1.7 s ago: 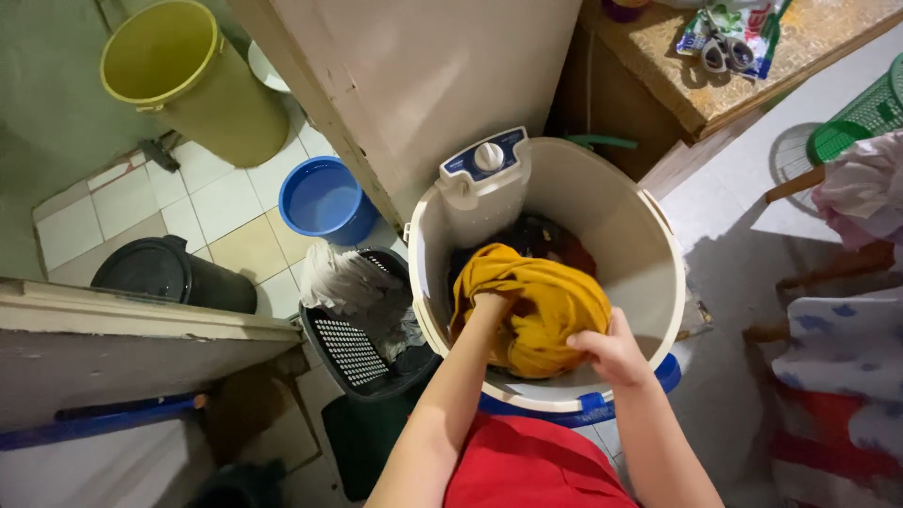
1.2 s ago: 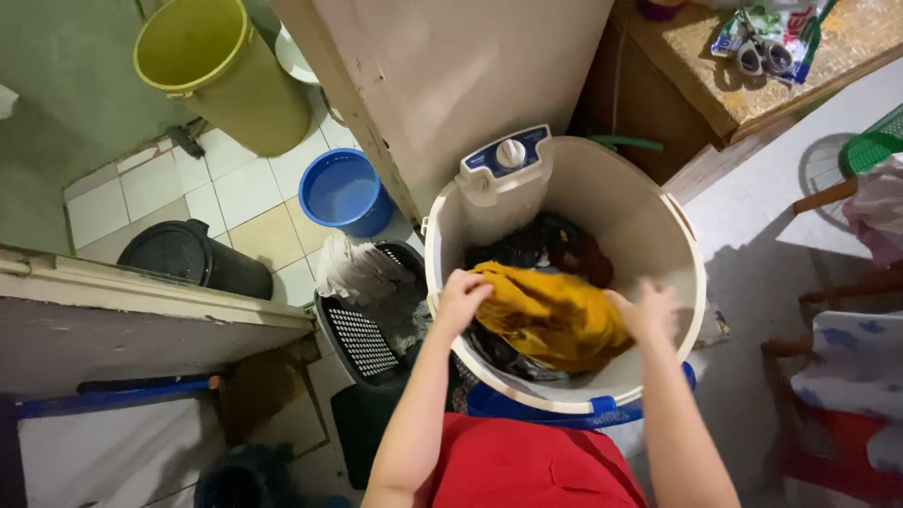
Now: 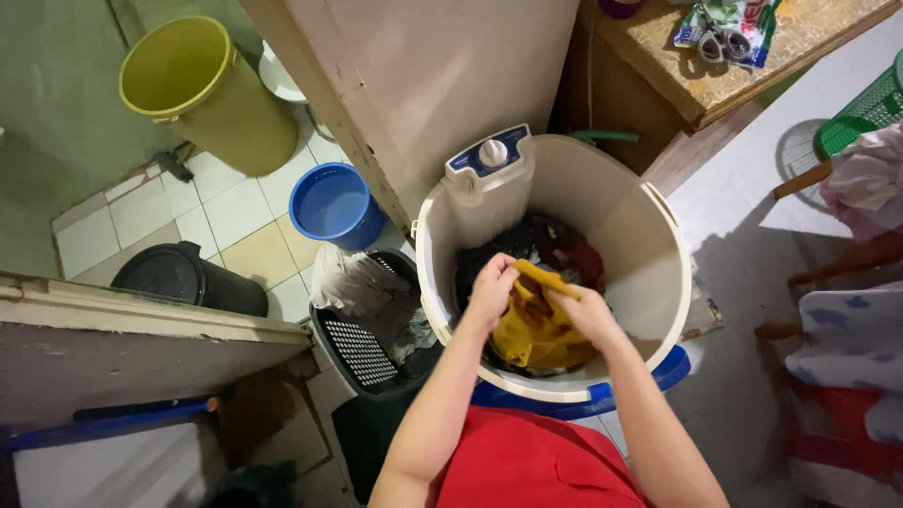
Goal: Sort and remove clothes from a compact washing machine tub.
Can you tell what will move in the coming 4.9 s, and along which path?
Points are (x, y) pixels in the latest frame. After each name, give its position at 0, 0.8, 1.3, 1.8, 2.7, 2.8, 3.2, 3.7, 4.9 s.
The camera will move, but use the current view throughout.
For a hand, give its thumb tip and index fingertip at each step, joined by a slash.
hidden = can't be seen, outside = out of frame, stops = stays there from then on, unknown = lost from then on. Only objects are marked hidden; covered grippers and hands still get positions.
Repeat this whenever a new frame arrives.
left hand: (517, 268)/(521, 269) (553, 322)/(555, 321) (542, 303)/(545, 299) (525, 251)/(532, 245) (505, 287)/(510, 282) (514, 285)/(523, 279) (532, 302)/(531, 298) (530, 286)/(535, 279) (521, 288)/(536, 279)
right hand: (549, 295)/(549, 286) (556, 287)/(556, 278) (535, 306)/(540, 298) (568, 264)/(561, 282) (573, 264)/(555, 258) (568, 266)/(561, 262) (538, 286)/(543, 279) (497, 294)/(500, 287) (558, 272)/(558, 257)

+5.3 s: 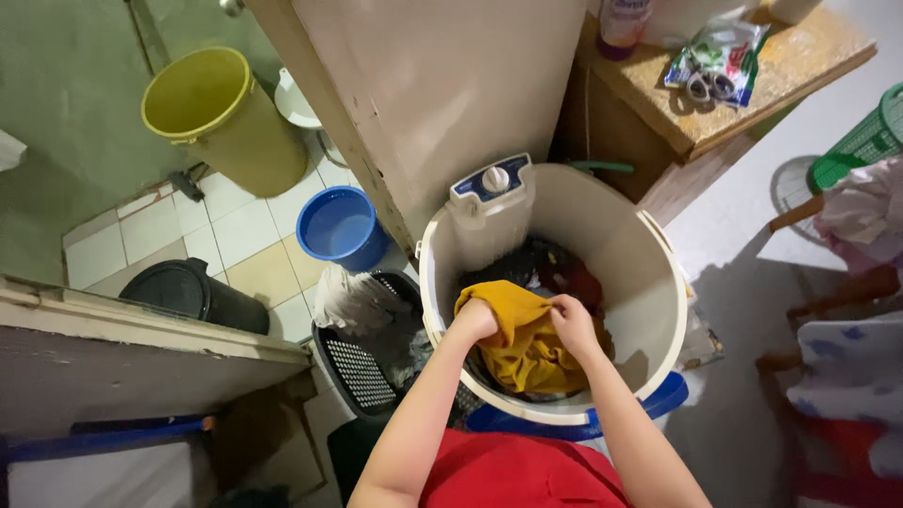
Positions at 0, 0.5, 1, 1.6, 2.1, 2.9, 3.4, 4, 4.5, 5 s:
mustard yellow garment: (533, 339) (532, 326) (535, 330) (541, 327) (578, 296) (547, 322) (554, 300) (539, 311) (527, 302) (521, 311)
left hand: (513, 306)/(517, 298) (487, 243)/(468, 249) (523, 274)/(535, 264) (534, 268)/(533, 263) (524, 318)/(528, 296) (534, 338)/(519, 313) (477, 283)/(478, 278) (517, 318)/(513, 306) (498, 291)/(498, 299) (495, 267)/(492, 276)
right hand: (550, 309)/(549, 300) (570, 279)/(578, 267) (558, 277)/(555, 255) (582, 264)/(573, 251) (650, 229)/(650, 216) (548, 291)/(567, 274) (594, 268)/(610, 250) (543, 288)/(554, 270) (571, 285)/(593, 260) (569, 301)/(568, 295)

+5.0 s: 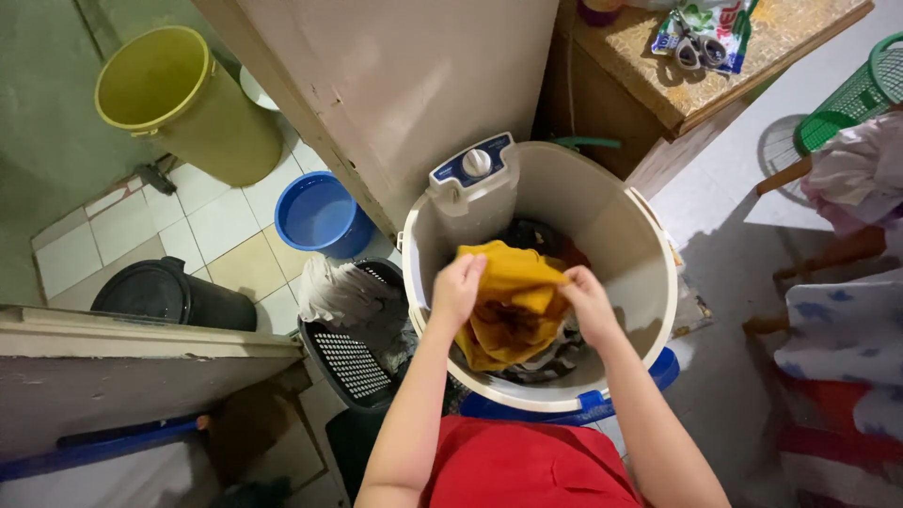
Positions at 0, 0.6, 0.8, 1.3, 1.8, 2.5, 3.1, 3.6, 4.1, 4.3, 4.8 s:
mustard yellow garment: (511, 302) (520, 302) (532, 313) (541, 298) (539, 298) (513, 257) (526, 296) (533, 307) (539, 308) (531, 318) (549, 318)
left hand: (482, 260)/(479, 269) (547, 323)/(546, 321) (533, 271)/(524, 279) (532, 286)/(524, 254) (532, 259)/(527, 264) (493, 190)/(493, 189) (526, 315)/(531, 301) (514, 285)/(522, 280) (505, 305)/(503, 294) (511, 285)/(510, 286) (536, 313)/(531, 295)
right hand: (559, 289)/(558, 283) (580, 267)/(578, 271) (584, 273)/(580, 262) (578, 255)/(565, 242) (589, 281)/(592, 256) (564, 302)/(554, 288) (576, 287)/(558, 281) (564, 295)/(543, 294) (587, 272)/(577, 271) (571, 293)/(584, 293) (582, 264)/(564, 264)

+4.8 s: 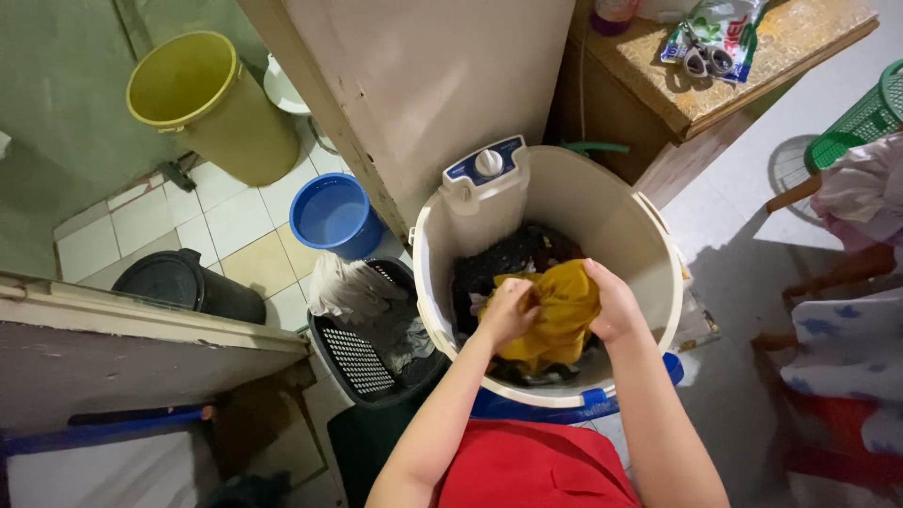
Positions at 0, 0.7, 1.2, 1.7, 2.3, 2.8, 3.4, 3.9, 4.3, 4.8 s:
mustard yellow garment: (553, 313) (530, 316) (532, 308) (534, 312) (521, 321) (535, 319) (532, 313) (542, 310) (524, 322) (526, 319)
left hand: (540, 309)/(535, 291) (549, 319)/(553, 313) (517, 246)/(512, 261) (538, 277)/(528, 256) (519, 273)/(513, 268) (518, 289)/(527, 275) (531, 318)/(538, 303) (541, 307)/(546, 296) (529, 310)/(531, 296) (516, 308)/(516, 292)
right hand: (587, 261)/(570, 261) (551, 296)/(548, 304) (594, 264)/(597, 259) (567, 288)/(573, 260) (549, 305)/(541, 290) (560, 289)/(551, 273) (531, 322)/(515, 290) (509, 325)/(485, 300) (536, 300)/(530, 282) (553, 288)/(548, 283)

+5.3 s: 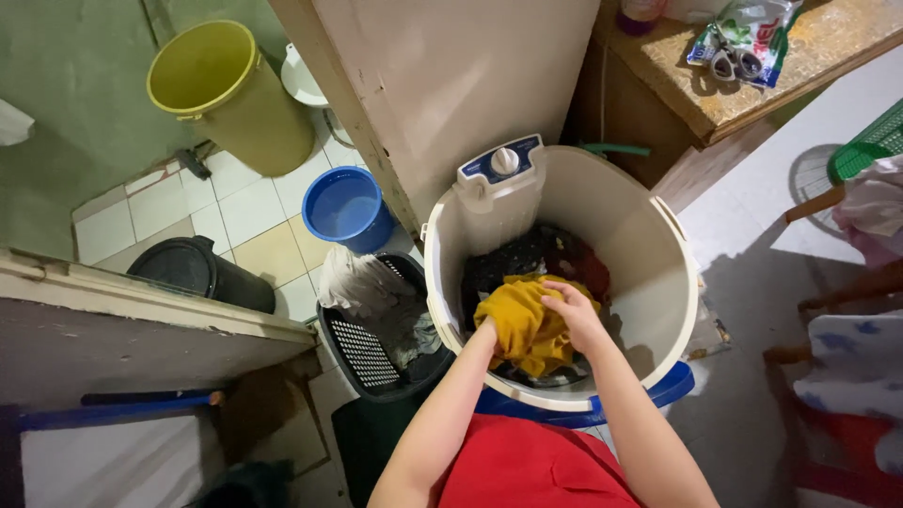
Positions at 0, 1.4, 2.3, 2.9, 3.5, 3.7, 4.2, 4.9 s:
mustard yellow garment: (531, 323) (532, 311) (445, 234) (273, 251) (363, 289) (396, 305) (431, 322) (431, 322)
left hand: (520, 308)/(519, 291) (486, 304)/(470, 273) (361, 226)/(379, 198) (314, 254)/(306, 243) (354, 291)/(333, 288) (381, 309)/(359, 298) (495, 258)/(500, 263) (517, 266)/(509, 262)
right hand: (546, 295)/(544, 283) (562, 265)/(555, 260) (558, 250)/(573, 218) (384, 224)/(371, 218) (449, 245)/(442, 246) (496, 244)/(483, 244) (581, 275)/(561, 273) (627, 274)/(604, 276)

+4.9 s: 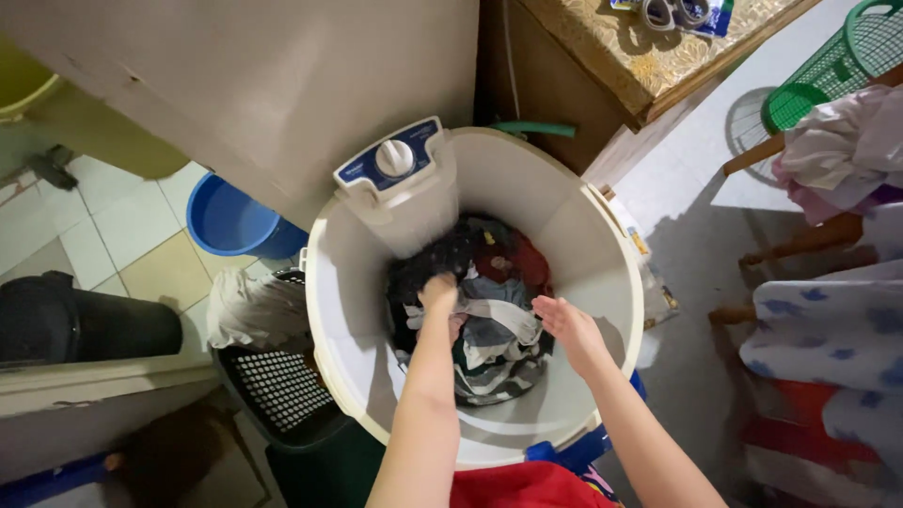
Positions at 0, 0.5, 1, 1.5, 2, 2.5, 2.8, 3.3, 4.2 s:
black speckled garment: (437, 262) (451, 287) (443, 340) (437, 288) (223, 299) (319, 394) stops
left hand: (455, 280)/(447, 275) (452, 260)/(448, 256) (412, 320)/(419, 288) (352, 303)/(370, 284) (81, 324)/(2, 307) (290, 357)/(288, 349) (389, 320)/(389, 310) (500, 330)/(498, 322) (498, 332)/(479, 311)
right hand: (562, 299)/(540, 298) (534, 288)/(518, 286) (514, 280)/(508, 268) (516, 273)/(494, 262) (342, 290)/(315, 248) (368, 329)/(355, 310) (453, 309)/(448, 292) (542, 331)/(542, 312) (548, 328)/(551, 305)

